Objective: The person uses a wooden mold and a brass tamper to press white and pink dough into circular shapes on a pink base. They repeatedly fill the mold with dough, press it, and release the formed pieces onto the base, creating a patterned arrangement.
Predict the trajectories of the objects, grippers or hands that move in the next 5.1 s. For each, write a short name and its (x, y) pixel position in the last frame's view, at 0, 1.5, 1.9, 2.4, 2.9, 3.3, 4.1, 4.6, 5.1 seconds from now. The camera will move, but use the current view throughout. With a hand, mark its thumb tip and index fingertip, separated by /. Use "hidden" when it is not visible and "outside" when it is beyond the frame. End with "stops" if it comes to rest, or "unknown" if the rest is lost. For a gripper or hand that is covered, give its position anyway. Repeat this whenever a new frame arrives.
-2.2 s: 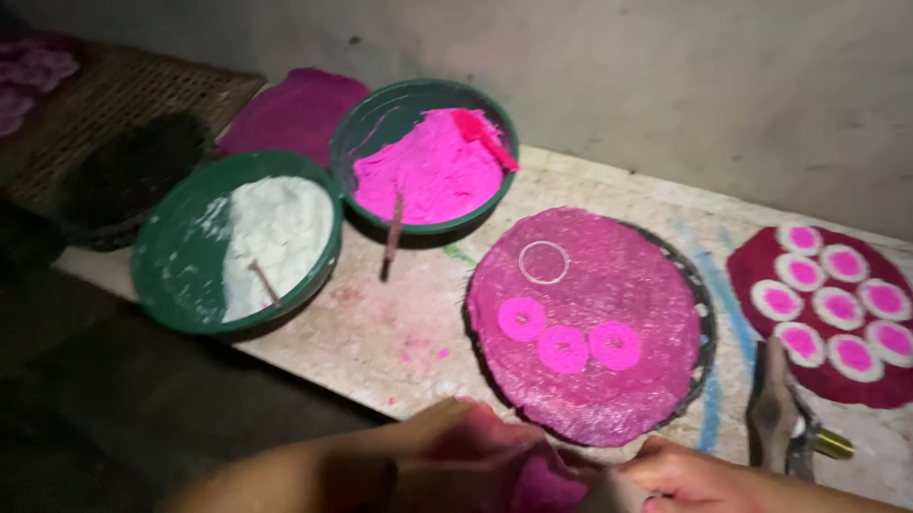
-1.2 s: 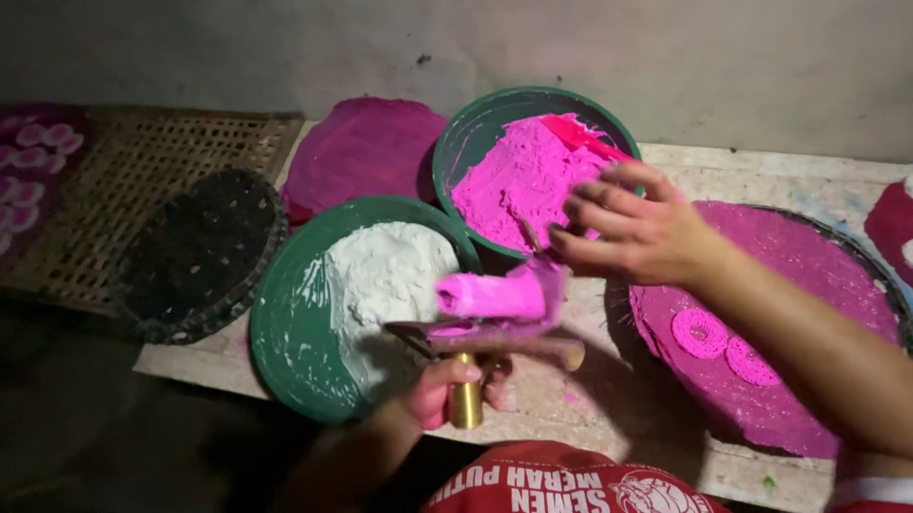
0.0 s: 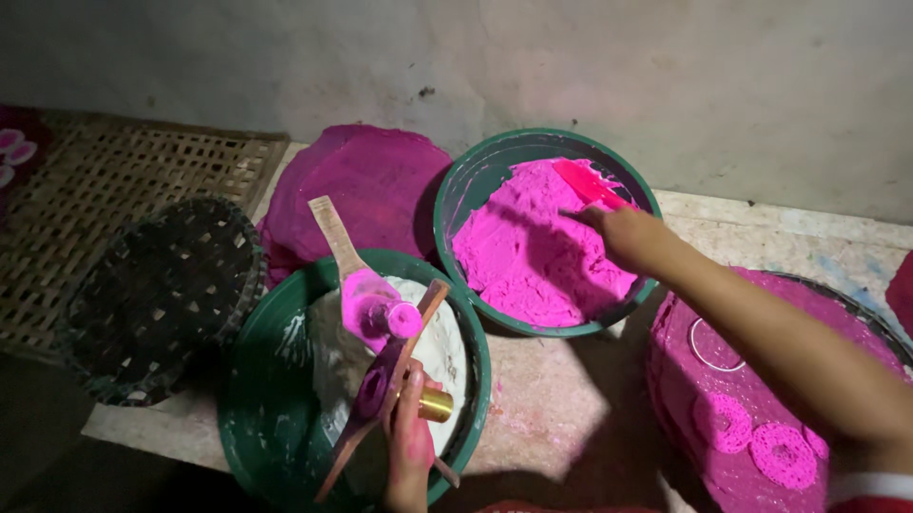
pink-stained wooden dough press with brass nozzle: (382, 349) (554, 366) (529, 368) (504, 366) (513, 356) (497, 315) (410, 276) (675, 465) outside
wooden stick for pink dough: (582, 217) (713, 358) (789, 441) (777, 408) (697, 405) (589, 399) (617, 344) (538, 301) (538, 301)
left hand: (412, 377)/(418, 363) (576, 389)/(561, 336) (551, 376)/(544, 334) (510, 375)/(491, 320) (525, 367)/(507, 323) (506, 326)/(477, 283) (444, 307)/(438, 286) (615, 503)/(631, 451) outside
right hand: (608, 235)/(585, 220) (675, 403)/(620, 357) (781, 488)/(700, 413) (761, 450)/(696, 380) (671, 453)/(621, 397) (599, 437)/(580, 392) (625, 375)/(603, 327) (864, 446)/(750, 324) outside

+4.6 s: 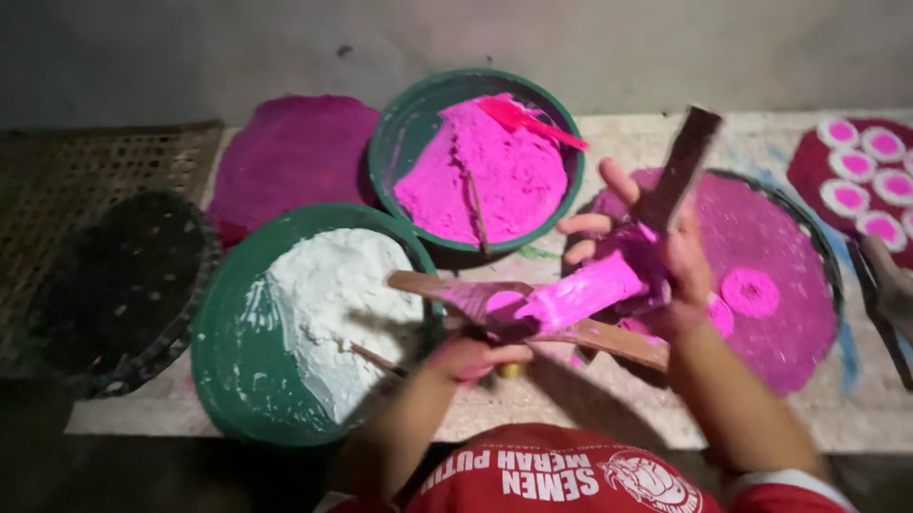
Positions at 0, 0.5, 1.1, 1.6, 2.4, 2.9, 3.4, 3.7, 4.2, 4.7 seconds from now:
pink-stained wooden dough press with brass nozzle: (571, 302) (602, 391) (880, 337) (902, 336) (756, 307) (687, 277) (667, 271) (657, 261) (679, 273) (813, 256)
thin white ring: (645, 237) (645, 237) (645, 237) (645, 237) (645, 237) (645, 237) (645, 237) (645, 237) (645, 237) (647, 299)
round woven tray with pink mat: (720, 278) (720, 278) (676, 291) (711, 286) (691, 262) stops
left hand: (537, 355)/(549, 313) (628, 442)/(637, 405) (578, 253)/(550, 238) (619, 338)/(584, 303) (644, 241)/(641, 220) (579, 215)/(594, 214) (570, 226)/(578, 227) (560, 208)/(571, 214) (584, 228)/(599, 224) (646, 338)/(638, 261)
right hand: (678, 225)/(605, 164) (652, 422)/(638, 369) (872, 430)/(833, 367) (882, 414)/(844, 368) (829, 361)/(752, 362) (740, 275)/(747, 337) (709, 276)/(728, 323) (693, 274)/(691, 279) (730, 282)/(735, 305) (882, 296)/(794, 311)

